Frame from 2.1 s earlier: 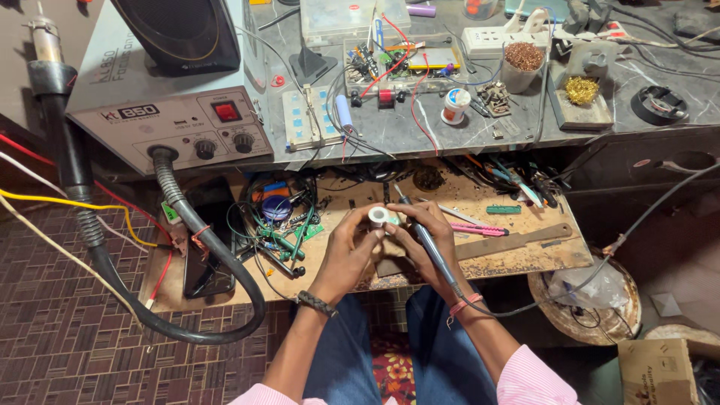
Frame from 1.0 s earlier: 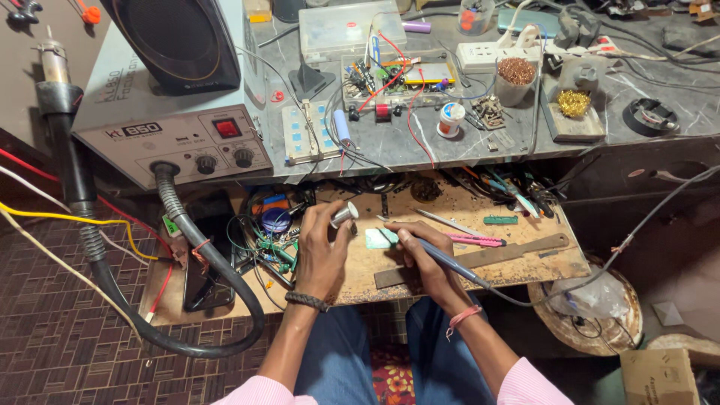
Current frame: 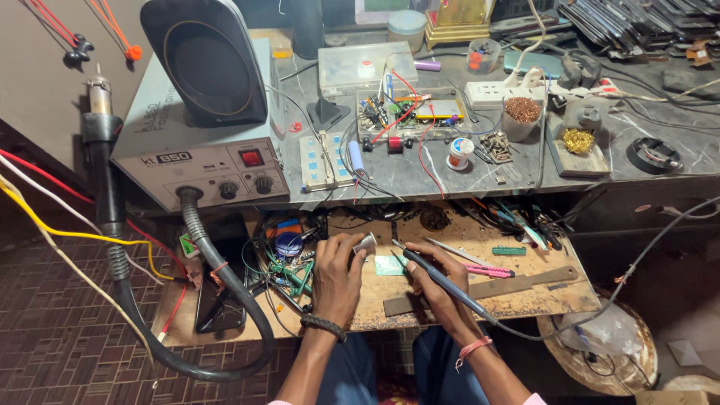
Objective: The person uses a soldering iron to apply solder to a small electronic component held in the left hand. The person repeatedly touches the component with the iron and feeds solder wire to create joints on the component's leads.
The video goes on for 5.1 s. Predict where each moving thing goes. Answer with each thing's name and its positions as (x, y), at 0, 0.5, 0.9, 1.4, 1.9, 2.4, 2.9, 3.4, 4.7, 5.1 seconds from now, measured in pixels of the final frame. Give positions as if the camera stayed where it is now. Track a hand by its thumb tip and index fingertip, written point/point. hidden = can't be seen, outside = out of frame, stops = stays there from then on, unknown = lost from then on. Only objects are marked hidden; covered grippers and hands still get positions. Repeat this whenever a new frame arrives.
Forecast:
right hand: (410, 265)/(408, 247) (410, 265)/(406, 250) (410, 266)/(408, 251) (408, 266)/(406, 255) (406, 271)/(402, 266) stops

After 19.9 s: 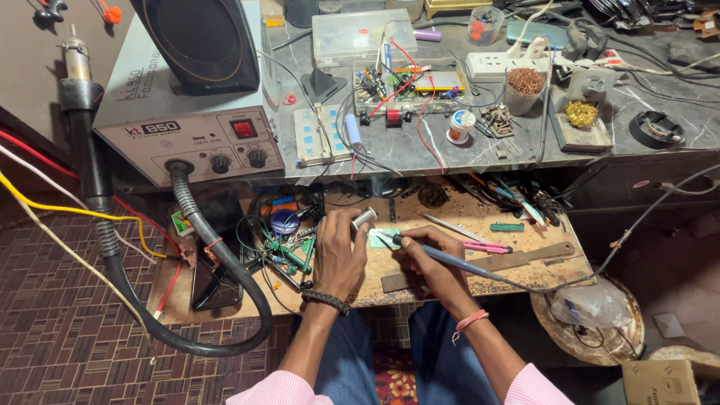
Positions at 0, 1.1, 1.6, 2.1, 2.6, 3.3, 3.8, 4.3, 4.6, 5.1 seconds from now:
blue-grey soldering iron: (439, 255) (442, 254) (441, 254) (441, 255) (447, 252) (423, 262) (447, 255) (451, 253) stops
white spool of solder wire: (363, 218) (365, 220) (363, 216) (363, 218) (369, 221) (383, 235) (364, 222) (370, 229) (368, 226) (367, 224)
left hand: (364, 227)/(357, 215) (366, 227)/(358, 217) (362, 224)/(356, 211) (364, 225)/(357, 212) (372, 232)/(366, 213) (380, 247)/(381, 226) (372, 232)/(361, 217) (377, 236)/(369, 219) (375, 234)/(366, 218) (372, 231)/(365, 215)
right hand: (407, 241)/(403, 238) (411, 237)/(405, 236) (408, 238)/(405, 238) (410, 236)/(406, 235) (417, 232)/(415, 222) (396, 245)/(398, 233) (419, 230)/(417, 224) (417, 236)/(417, 225) (416, 237)/(413, 230) (414, 242)/(416, 244)

